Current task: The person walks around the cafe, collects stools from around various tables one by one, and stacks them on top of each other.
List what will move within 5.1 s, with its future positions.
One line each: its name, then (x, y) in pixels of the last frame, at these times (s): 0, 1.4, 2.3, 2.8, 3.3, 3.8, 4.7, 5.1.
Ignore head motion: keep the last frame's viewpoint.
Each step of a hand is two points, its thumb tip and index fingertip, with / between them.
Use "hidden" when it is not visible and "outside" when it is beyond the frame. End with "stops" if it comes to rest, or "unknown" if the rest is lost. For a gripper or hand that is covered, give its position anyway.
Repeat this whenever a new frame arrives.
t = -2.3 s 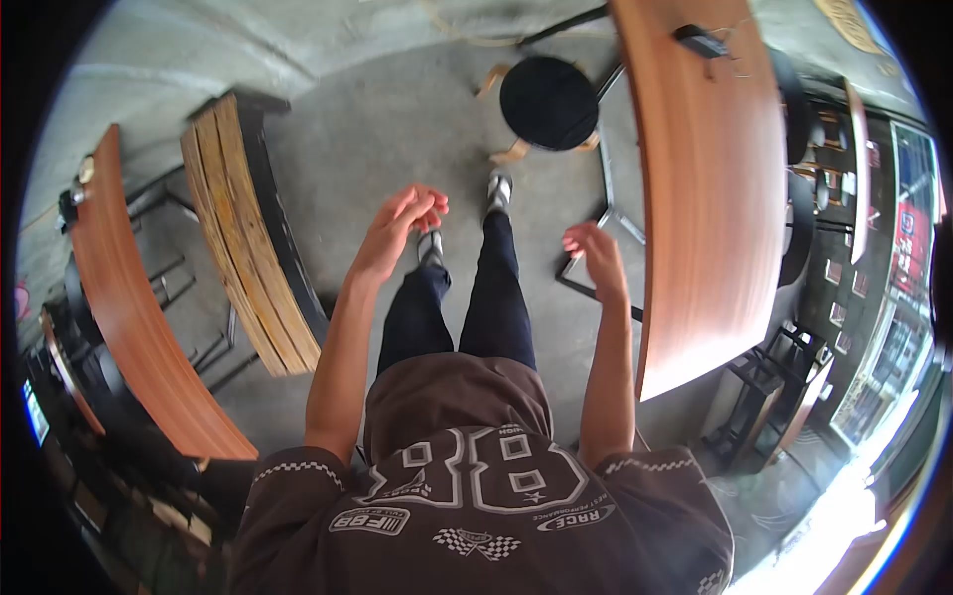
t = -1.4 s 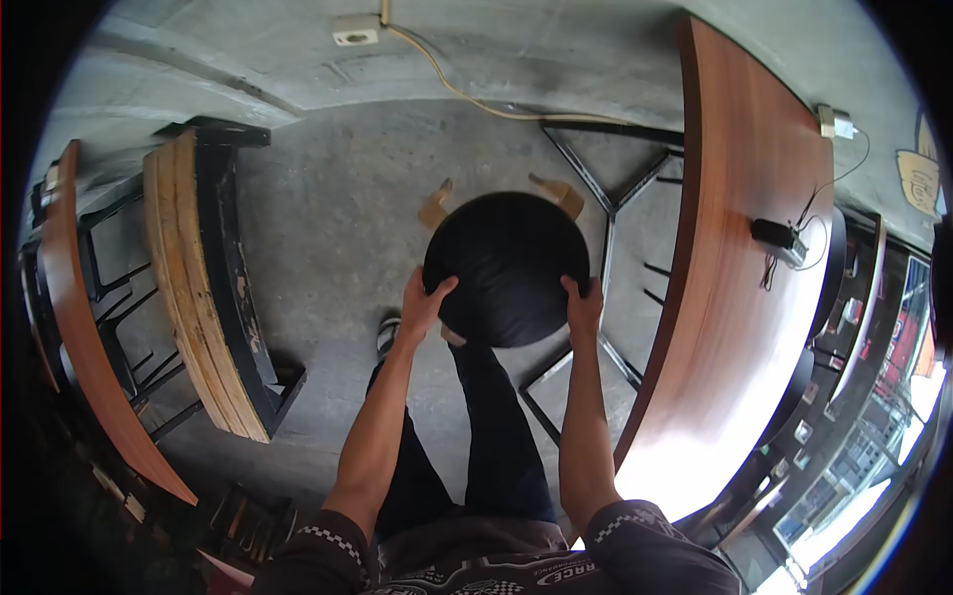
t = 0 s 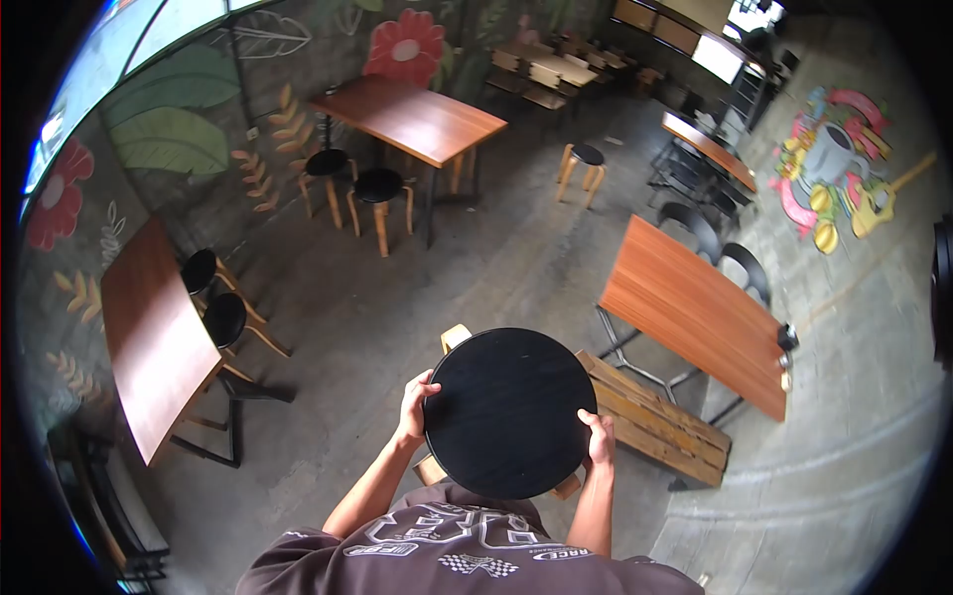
round black stool with wooden legs: (509, 412) (528, 109) (592, 100) (601, 97) (601, 112) (594, 137) (589, 150) (589, 151)
left hand: (432, 387)/(442, 376) (504, 91)/(505, 94) (570, 88)/(571, 91) (586, 84)/(587, 87) (589, 105)/(586, 109) (586, 128)/(581, 133) (579, 138)/(574, 143) (572, 126)/(573, 129)
right hand: (585, 412)/(577, 425) (554, 115)/(552, 122) (611, 97)/(611, 102) (618, 96)/(622, 100) (616, 105)/(620, 110) (607, 128)/(610, 133) (604, 141)/(606, 147) (606, 139)/(607, 141)

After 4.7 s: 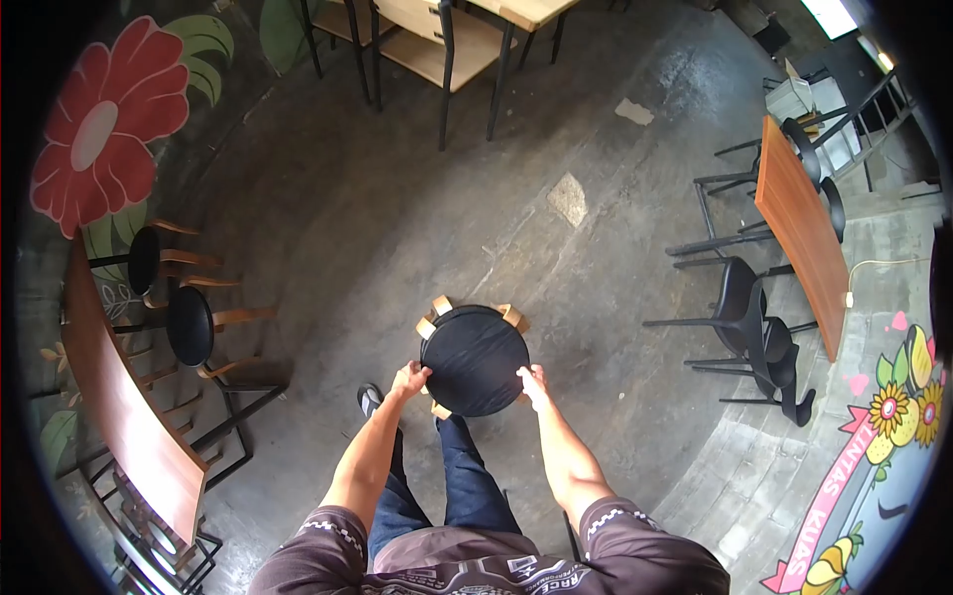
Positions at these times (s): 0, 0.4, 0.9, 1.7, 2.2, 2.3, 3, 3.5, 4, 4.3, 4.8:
left hand: (428, 371)/(419, 366) (347, 469)/(352, 472) (315, 566)/(319, 557) outside outside outside unknown
right hand: (518, 371)/(527, 369) (494, 432)/(495, 440) (368, 492)/(369, 495) outside unknown

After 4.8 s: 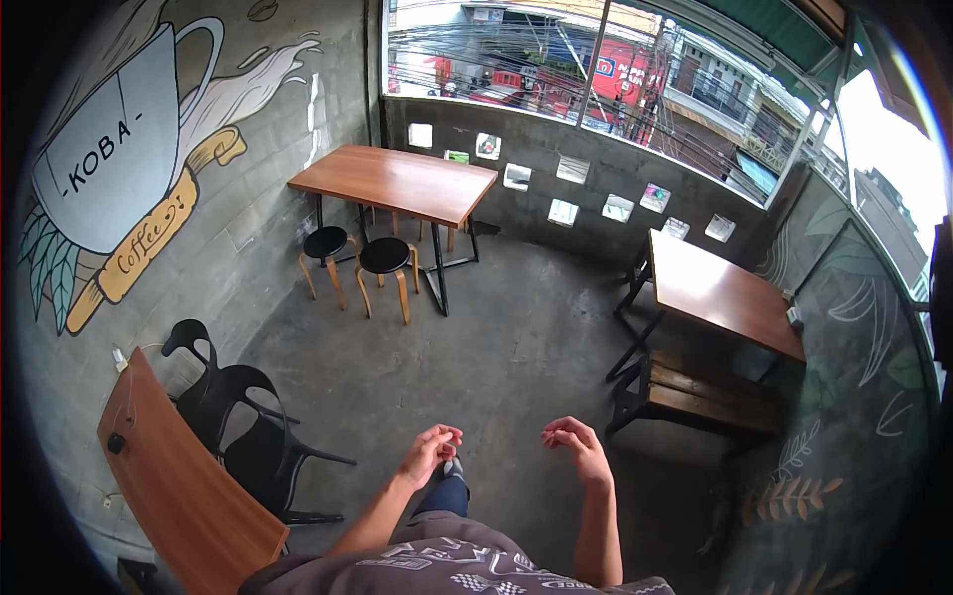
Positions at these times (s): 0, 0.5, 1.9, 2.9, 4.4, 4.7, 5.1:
round black stool with wooden legs: hidden hidden (502, 106) (449, 168) (493, 137) (511, 128) (554, 119)
left hand: (449, 436)/(458, 435) (541, 233)/(546, 237) (525, 122)/(528, 124) (485, 146)/(486, 147) (498, 146)/(495, 148) (513, 146)/(508, 147) (551, 143)/(545, 146)
right hand: (557, 433)/(548, 432) (589, 279)/(582, 280) (559, 134)/(556, 136) (461, 174)/(462, 175) (498, 140)/(500, 151) (514, 131)/(516, 141) (546, 122)/(551, 132)

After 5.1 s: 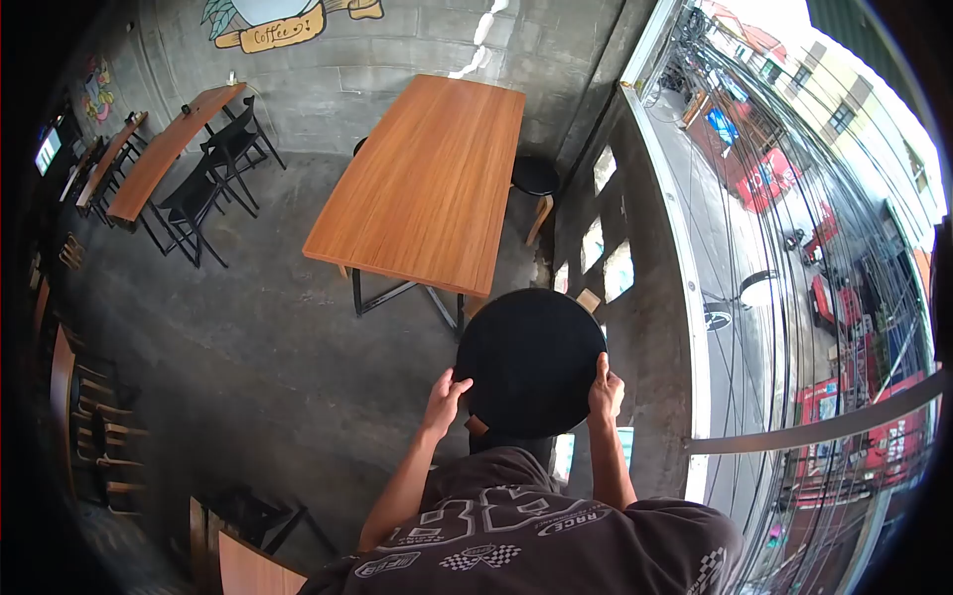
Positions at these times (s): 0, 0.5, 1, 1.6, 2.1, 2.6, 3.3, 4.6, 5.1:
round black stool with wooden legs: (530, 363) (300, 437) (129, 418) (69, 373) (51, 305) (47, 254) (45, 237) (46, 215) (46, 216)
left hand: (467, 379)/(466, 366) (274, 444)/(279, 434) (134, 455)/(137, 443) (81, 415)/(83, 412) (49, 331)/(53, 327) (44, 284)/(47, 282) (42, 258)/(44, 257) (43, 231)/(44, 230) (44, 233)/(45, 232)
right hand: (604, 353)/(593, 382) (379, 383)/(422, 400) (161, 362)/(175, 368) (82, 337)/(91, 339) (69, 279)/(75, 283) (61, 236)/(63, 240) (56, 222)/(56, 225) (54, 205)/(55, 207) (53, 207)/(54, 210)

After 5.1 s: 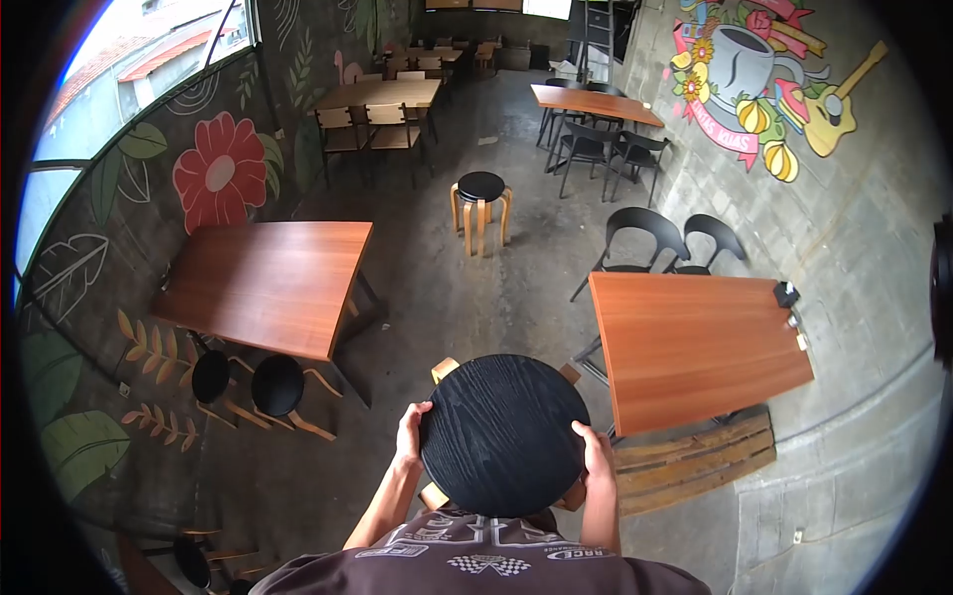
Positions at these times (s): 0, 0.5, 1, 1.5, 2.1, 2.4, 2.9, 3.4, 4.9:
round black stool with wooden legs: (503, 434) (506, 215) (501, 144) (514, 126) (516, 107) (503, 111) (489, 118) (490, 132) (494, 130)
left hand: (424, 403)/(434, 404) (444, 223)/(452, 225) (462, 148)/(468, 151) (476, 139)/(479, 143) (489, 116)/(491, 120) (485, 129)/(486, 134) (483, 139)/(484, 147) (489, 148)/(494, 156) (519, 163)/(517, 168)
right hand: (579, 422)/(568, 431) (556, 216)/(552, 228) (544, 155)/(548, 164) (542, 131)/(540, 137) (534, 116)/(537, 122) (518, 118)/(520, 122) (499, 119)/(502, 119) (494, 136)/(493, 137) (494, 148)/(497, 150)

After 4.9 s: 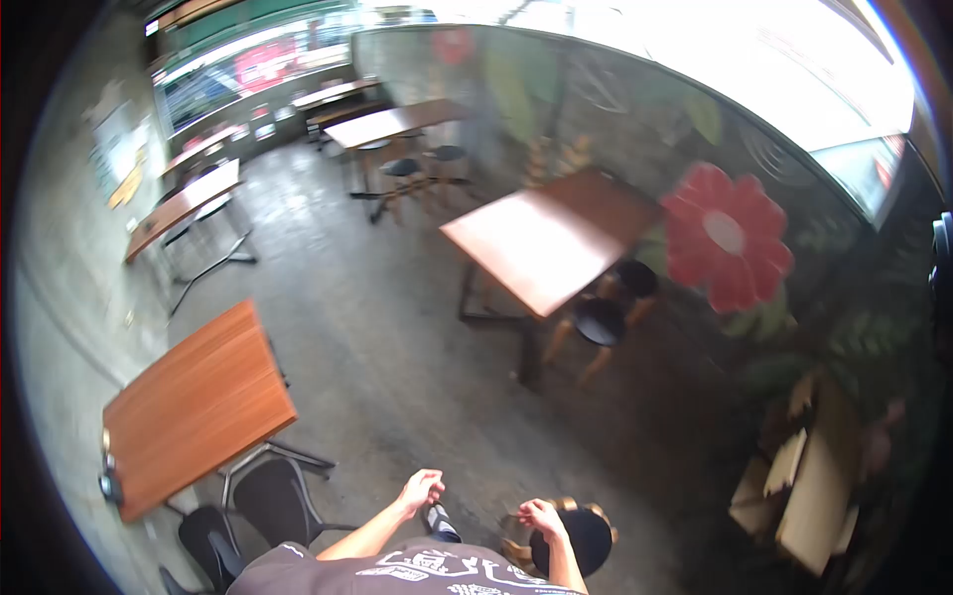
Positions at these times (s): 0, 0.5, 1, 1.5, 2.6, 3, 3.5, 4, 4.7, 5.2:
left hand: (436, 477)/(440, 475) (295, 391)/(300, 388) (266, 280)/(270, 280) (256, 227)/(260, 227) (251, 144)/(253, 145) (255, 132)/(257, 132) (251, 74)/(250, 75) (255, 70)/(254, 71) (246, 71)/(245, 72) (247, 72)/(246, 73)
right hand: (525, 505)/(519, 508) (374, 378)/(368, 382) (326, 259)/(321, 264) (287, 196)/(285, 200) (270, 128)/(268, 130) (273, 121)/(271, 123) (275, 107)/(273, 109) (270, 99)/(268, 100) (262, 95)/(261, 97) (257, 95)/(255, 97)

